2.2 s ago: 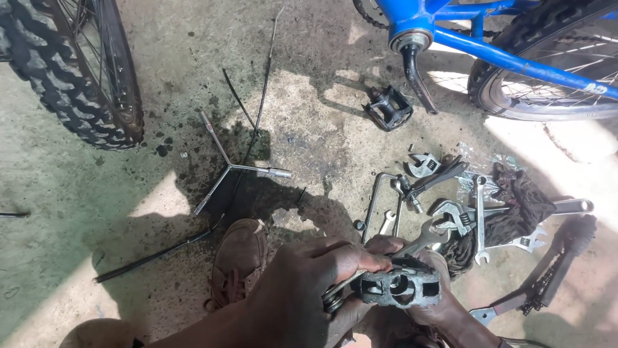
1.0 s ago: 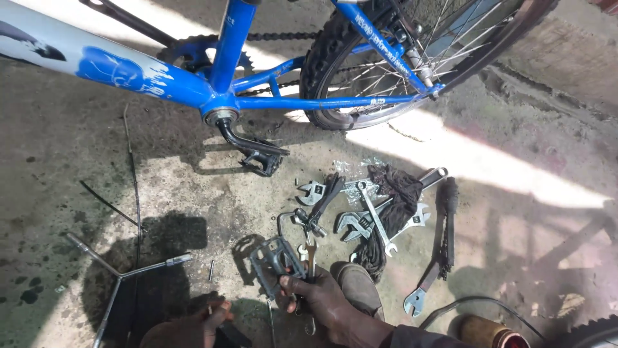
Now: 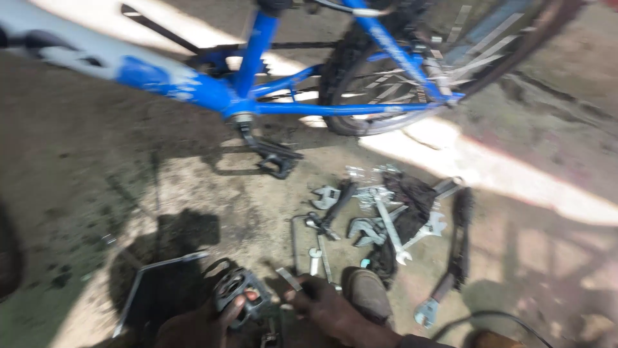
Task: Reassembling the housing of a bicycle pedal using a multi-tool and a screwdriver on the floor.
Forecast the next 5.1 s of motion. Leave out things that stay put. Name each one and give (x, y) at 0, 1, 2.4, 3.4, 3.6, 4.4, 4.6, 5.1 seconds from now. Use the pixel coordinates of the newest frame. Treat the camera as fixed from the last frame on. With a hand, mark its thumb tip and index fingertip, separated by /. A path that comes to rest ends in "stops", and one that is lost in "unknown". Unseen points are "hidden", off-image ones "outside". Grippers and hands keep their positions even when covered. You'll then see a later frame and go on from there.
black bicycle pedal with open end: (238, 295) (279, 310) (258, 336) (259, 328) (238, 329) (223, 313) (221, 315) (208, 305)
silver combination wrench: (292, 281) hidden (251, 315) stops
red-handled screwdriver: hidden hidden outside outside outside outside outside (312, 300)
left hand: (233, 318)/(246, 304) (241, 339)/(237, 324) (239, 331)/(247, 313) (236, 338)/(256, 316) (237, 325)/(242, 316) (241, 314)/(224, 303) (243, 320)/(223, 303) (218, 324)/(203, 290)
right hand: (288, 295)/(287, 293) (298, 297)/(289, 312) outside/(241, 334) outside/(259, 327) outside/(264, 315) outside outside (345, 330)/(319, 312)

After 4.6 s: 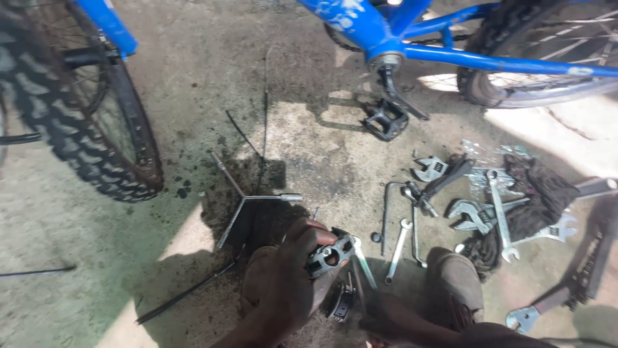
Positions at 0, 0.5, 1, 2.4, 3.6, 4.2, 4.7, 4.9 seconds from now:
black bicycle pedal with open end: (329, 255) (314, 243) (317, 232) (333, 231) (335, 227) (338, 216) (329, 224) (325, 229)
red-handled screwdriver: (364, 309) (410, 272) (420, 284) (380, 236) hidden hidden hidden hidden
left hand: (347, 267)/(335, 245) (318, 262)/(315, 228) (318, 247)/(316, 213) (338, 241)/(334, 223) (346, 232)/(343, 233) (346, 217)/(341, 231) (335, 216)/(332, 224) (334, 222)/(330, 232)
right hand: (368, 326)/(372, 333) (432, 313)/(408, 286) (468, 327)/(428, 291) (390, 242)/(387, 257) (367, 251)/(372, 278) (320, 292)/(315, 267) outside/(290, 316) (287, 336)/(312, 247)

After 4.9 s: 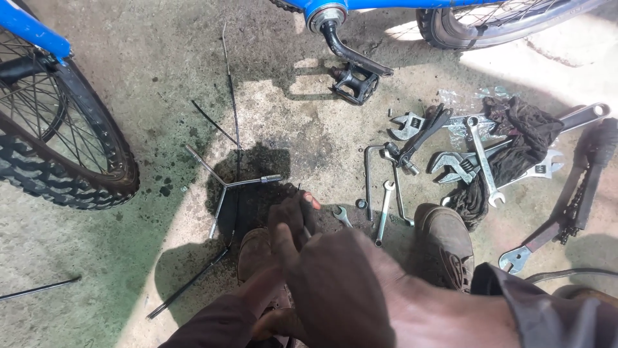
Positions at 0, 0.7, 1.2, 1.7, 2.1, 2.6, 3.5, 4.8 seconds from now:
black bicycle pedal with open end: (305, 211) (278, 216) (265, 210) (269, 211) (277, 213) (298, 231) (329, 234) (328, 233)
silver combination wrench: hidden (351, 232) (346, 219) (330, 225) (331, 223) hidden hidden (357, 262)
red-handled screwdriver: hidden (105, 269) (82, 291) (92, 303) (103, 299) (134, 253) (315, 202) (418, 289)
left hand: (313, 203)/(312, 213) (207, 184)/(254, 194) (186, 187)/(236, 193) (197, 193)/(240, 196) (206, 193)/(247, 200) (235, 192)/(267, 205) (306, 248)/(305, 256) (336, 270)/(334, 201)
right hand: (260, 324)/(281, 232) (344, 246)/(359, 238) (353, 242)/(344, 247) (339, 231)/(326, 263) (338, 230)/(335, 266) (347, 232)/(328, 227) (347, 246)/(343, 231) (387, 309)/(398, 306)

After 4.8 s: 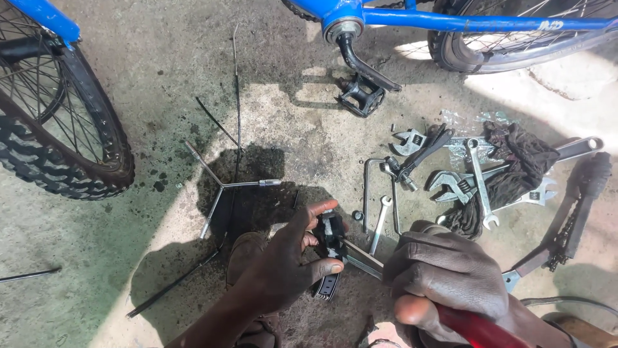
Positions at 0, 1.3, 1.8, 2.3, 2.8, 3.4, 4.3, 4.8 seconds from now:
black bicycle pedal with open end: (330, 235) (332, 233) (333, 231) (329, 226) (330, 229) (333, 227) (329, 225) (319, 221)
red-handled screwdriver: (425, 295) (427, 297) (414, 301) (403, 299) (445, 279) (448, 287) (439, 291) (401, 287)
left hand: (336, 272)/(338, 204) (340, 267)/(338, 199) (334, 267)/(337, 201) (337, 263)/(331, 195) (334, 259)/(330, 198) (337, 261)/(334, 196) (329, 259)/(331, 197) (330, 254)/(318, 189)
right hand: (396, 311)/(402, 310) (400, 309)/(405, 308) (385, 314)/(408, 322) (364, 321)/(386, 317) (426, 274)/(424, 290) (443, 291)/(439, 309) (424, 288)/(429, 305) outside/(437, 345)

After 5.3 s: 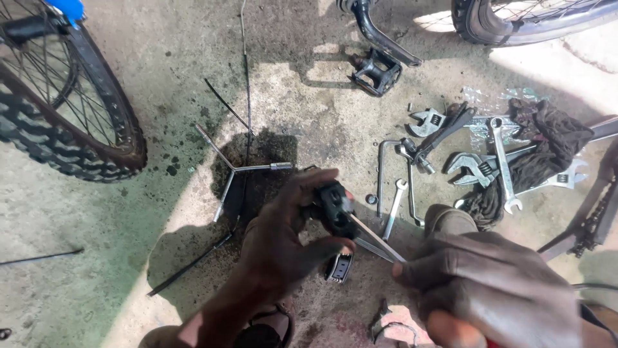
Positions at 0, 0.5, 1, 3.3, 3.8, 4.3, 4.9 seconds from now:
black bicycle pedal with open end: (336, 209) (325, 203) (329, 192) (333, 223) (304, 208) (284, 204) (302, 204)
red-handled screwdriver: (410, 268) (411, 280) (420, 274) (407, 281) (420, 217) (425, 192) (428, 177)
left hand: (350, 251)/(335, 174) (340, 235)/(325, 169) (345, 227)/(337, 164) (342, 245)/(342, 176) (322, 215)/(317, 173) (283, 199)/(285, 164) (314, 219)/(299, 173)
right hand: (414, 312)/(431, 319) (421, 331)/(442, 336) (405, 278)/(407, 298) (490, 337)/outside unknown

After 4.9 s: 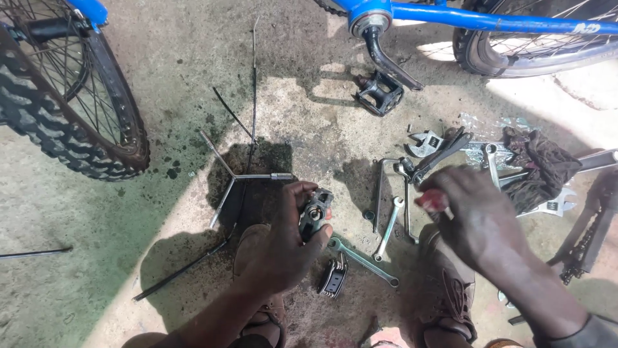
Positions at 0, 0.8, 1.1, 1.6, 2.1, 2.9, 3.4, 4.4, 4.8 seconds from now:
black bicycle pedal with open end: (315, 216) (288, 197) (279, 206) (317, 248) (323, 234) (323, 214) (327, 216) (335, 228) (334, 227)
red-handled screwdriver: (439, 198) (457, 181) stops
folding multi-tool: (333, 278) (333, 278) (343, 291) (350, 293) (362, 282) (400, 236) (363, 247) stops
left hand: (325, 231)/(314, 186) (303, 206)/(286, 171) (300, 212)/(293, 186) (348, 260)/(346, 240) (346, 243)/(346, 232) (330, 245)/(321, 186) (334, 250)/(319, 190) (329, 262)/(341, 201) (331, 262)/(337, 199)
right hand: (425, 199)/(427, 190) (343, 278)/(341, 246) (337, 287)/(338, 274) (361, 261)/(361, 255) (345, 247)/(352, 244) (392, 251)/(385, 211) (367, 275)/(376, 210) (376, 278)/(353, 229) (380, 274)/(353, 223)

